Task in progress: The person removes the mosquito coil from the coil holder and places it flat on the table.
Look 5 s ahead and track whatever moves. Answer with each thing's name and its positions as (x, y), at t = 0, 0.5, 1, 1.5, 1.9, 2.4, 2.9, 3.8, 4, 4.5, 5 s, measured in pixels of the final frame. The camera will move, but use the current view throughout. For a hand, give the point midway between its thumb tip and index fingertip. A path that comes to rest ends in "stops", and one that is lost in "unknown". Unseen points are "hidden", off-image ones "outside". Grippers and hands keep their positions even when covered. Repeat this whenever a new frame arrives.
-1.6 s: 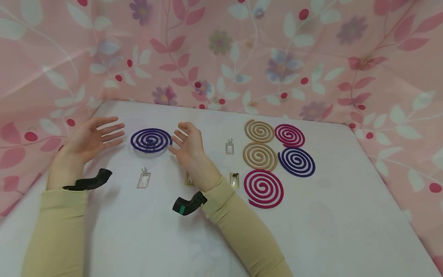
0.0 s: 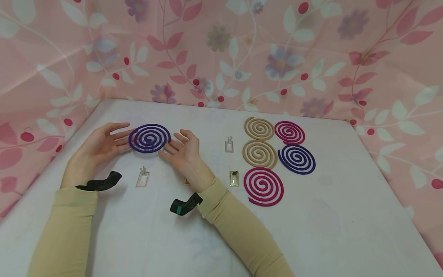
purple mosquito coil: (150, 138) (149, 136) (151, 136) (155, 132) (159, 129) (163, 128) (174, 129) (207, 145) (214, 149) (228, 159) (241, 162)
left hand: (122, 122) (121, 120) (122, 119) (125, 115) (128, 112) (133, 111) (145, 112) (180, 128) (188, 134) (203, 145) (217, 151)
right hand: (175, 131) (174, 130) (174, 129) (177, 128) (180, 123) (184, 125) (194, 124) (226, 139) (235, 144) (250, 152) (262, 151)

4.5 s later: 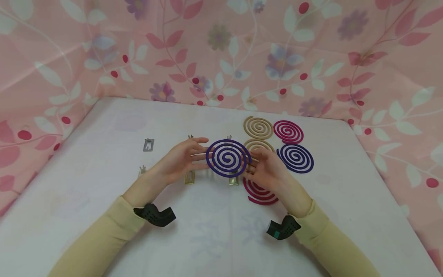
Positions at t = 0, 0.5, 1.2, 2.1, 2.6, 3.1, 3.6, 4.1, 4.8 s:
purple mosquito coil: (228, 158) (241, 161) (273, 165) (299, 175) (303, 186) (305, 191) stops
left hand: (203, 144) (217, 150) (252, 154) (282, 161) (289, 170) (293, 173) stops
right hand: (250, 151) (262, 151) (294, 155) (310, 160) (311, 166) (313, 167) (315, 165) stops

